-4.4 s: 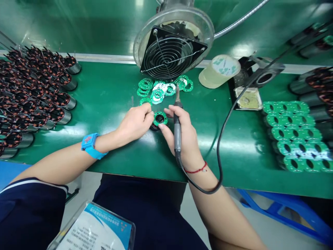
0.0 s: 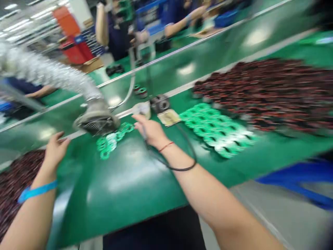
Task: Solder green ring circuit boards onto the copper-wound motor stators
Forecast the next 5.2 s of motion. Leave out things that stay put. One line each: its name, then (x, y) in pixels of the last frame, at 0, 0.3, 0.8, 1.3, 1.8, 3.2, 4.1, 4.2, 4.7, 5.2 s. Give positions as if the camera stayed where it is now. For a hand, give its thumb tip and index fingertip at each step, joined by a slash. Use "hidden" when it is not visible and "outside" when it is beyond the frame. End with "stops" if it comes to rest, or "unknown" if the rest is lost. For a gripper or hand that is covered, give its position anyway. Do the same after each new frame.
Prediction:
soldering iron: (144, 130) (134, 138) (127, 137) (133, 146) (122, 163) (137, 191) (146, 190) (145, 190) (142, 203) (139, 208)
copper-wound motor stator: hidden hidden hidden hidden (47, 207) (108, 178) stops
right hand: (135, 125)/(130, 119) (128, 142)/(127, 132) (123, 142)/(121, 128) (125, 150)/(123, 137) (117, 169)/(116, 160) (124, 182)/(121, 169) (133, 185)/(133, 180) (133, 185)/(133, 180) (131, 193)/(127, 188) (129, 195)/(125, 192)

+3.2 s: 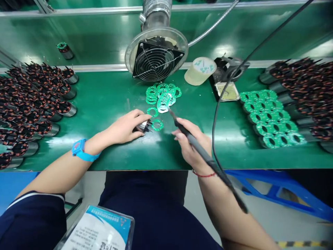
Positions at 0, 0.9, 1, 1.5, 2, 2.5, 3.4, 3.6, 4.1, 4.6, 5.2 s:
soldering iron: (195, 144) (199, 147) (198, 147) (195, 156) (191, 159) (195, 152) (182, 133) (170, 132) (176, 134) (162, 125) (167, 134)
copper-wound motor stator: (144, 126) (144, 122) (144, 123) (145, 124) (145, 125) (145, 124) (146, 129) (147, 132) (149, 131) (151, 123) (150, 128)
green ring circuit board: (157, 125) (157, 125) (157, 125) (157, 125) (157, 125) (157, 125) (161, 123) (155, 133) (165, 133) (154, 122) (151, 128)
left hand: (142, 132)/(151, 119) (143, 129)/(151, 115) (143, 129)/(151, 115) (145, 129)/(151, 117) (145, 130)/(151, 118) (146, 130)/(152, 117) (147, 138)/(152, 123) (148, 139)/(151, 125) (138, 127)/(149, 126) (148, 129)/(152, 118) (152, 130)/(159, 122)
right hand: (175, 133)/(174, 120) (179, 139)/(178, 135) (179, 139)/(178, 135) (176, 145)/(175, 140) (173, 146)/(171, 143) (180, 142)/(184, 133) (166, 123)/(171, 115) (153, 131)/(160, 116) (155, 138)/(165, 120) (149, 125)/(151, 111) (162, 129)/(163, 113)

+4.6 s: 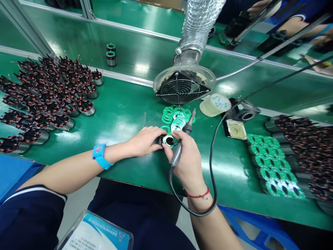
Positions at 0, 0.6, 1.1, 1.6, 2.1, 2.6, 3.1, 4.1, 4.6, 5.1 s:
soldering iron: (180, 147) (182, 157) (182, 155) (178, 146) (179, 151) (216, 171) (205, 164) (180, 148) (175, 152) (199, 161)
green ring circuit board: (169, 140) (165, 145) (162, 144) (165, 141) (164, 142) (163, 142) stops
left hand: (162, 146)/(168, 136) (167, 148)/(174, 142) (164, 146)/(173, 141) (153, 142)/(155, 141) (162, 138)/(160, 140) (155, 134)/(155, 136) (155, 134)/(155, 137) (148, 136)/(156, 137) (161, 138)/(158, 138) (157, 134)/(156, 136)
right hand: (165, 143)/(171, 131) (177, 150)/(183, 136) (174, 151)/(178, 139) (163, 147)/(168, 131) (164, 148)/(170, 134) (194, 159)/(185, 147) (190, 153)/(191, 137) (162, 148)/(172, 131) (162, 154)/(164, 138) (181, 148)/(188, 133)

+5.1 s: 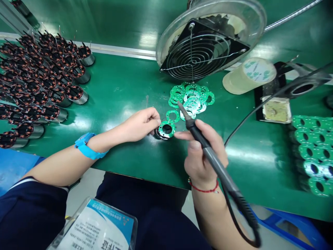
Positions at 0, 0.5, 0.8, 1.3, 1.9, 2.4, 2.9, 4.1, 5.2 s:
soldering iron: (212, 158) (232, 166) (232, 169) (185, 140) (178, 143) (197, 152) (229, 172) (190, 142) (218, 173)
copper-wound motor stator: (164, 131) (164, 131) (164, 131) (168, 130) (164, 133) (163, 133) (164, 133) (164, 130) (156, 130)
green ring circuit board: (166, 128) (166, 129) (167, 129) (171, 127) (166, 130) (166, 130) (166, 130) (166, 130) (159, 127)
left hand: (158, 123)/(157, 125) (158, 121)/(156, 124) (158, 121)/(155, 123) (161, 127)/(156, 127) (161, 128)/(158, 129) (158, 125)/(155, 128) (155, 124)/(154, 129) (160, 137)/(165, 123) (153, 117)/(152, 121)
right hand: (188, 141)/(199, 121) (208, 150)/(195, 140) (203, 152)/(200, 137) (166, 137)/(176, 115) (164, 141)/(166, 125) (179, 138)/(188, 120) (194, 155)/(189, 143) (167, 138)/(182, 118) (187, 152)/(183, 139)

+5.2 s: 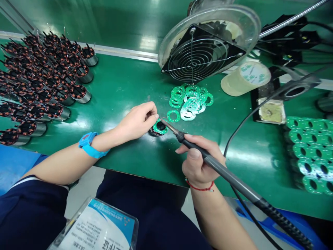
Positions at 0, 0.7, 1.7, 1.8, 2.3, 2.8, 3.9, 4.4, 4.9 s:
soldering iron: (219, 168) (208, 160) (166, 146) (167, 144) (173, 135) (170, 136) (270, 110) (275, 115) (281, 122)
copper-wound motor stator: (158, 128) (159, 128) (163, 127) (166, 126) (172, 125) (172, 125) (139, 53) (140, 26) (140, 26)
green ring circuit board: (160, 126) (161, 126) (164, 125) (167, 124) (172, 123) (172, 122) (138, 49) (140, 20) (140, 20)
left hand: (155, 116)/(154, 120) (154, 115)/(153, 121) (160, 131)/(162, 117) (159, 129)/(162, 115) (162, 129)/(162, 112) (161, 132)/(157, 110) (145, 64)/(144, 44) (134, 37)/(119, 13) (110, 70)/(107, 67)
right hand: (188, 149)/(185, 137) (186, 143)/(198, 127) (164, 136)/(168, 123) (160, 136)/(167, 122) (164, 126)/(176, 112) (163, 124)/(176, 112) (254, 100)/(244, 89) unknown

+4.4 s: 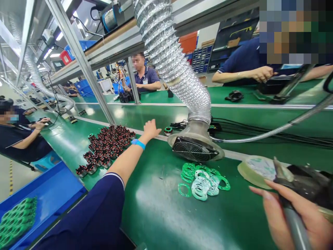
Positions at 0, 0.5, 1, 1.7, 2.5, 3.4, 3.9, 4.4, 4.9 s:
soldering iron: (277, 222) (278, 229) (190, 202) (196, 214) outside outside outside (207, 233) (202, 228)
copper-wound motor stator: hidden (139, 140) (164, 188) (163, 187) (170, 190) (173, 194) (173, 194) (170, 201) (171, 204)
green ring circuit board: (184, 190) (184, 190) (184, 190) (184, 190) (184, 190) (184, 190) (184, 190) (182, 206) (184, 211)
left hand: (160, 130)/(153, 121) (142, 144)/(141, 142) (152, 168)/(156, 163) (158, 193)/(170, 188) (170, 200)/(179, 187) (169, 199)/(181, 192) (170, 200)/(180, 190) (168, 214)/(178, 200) (164, 198)/(173, 198)

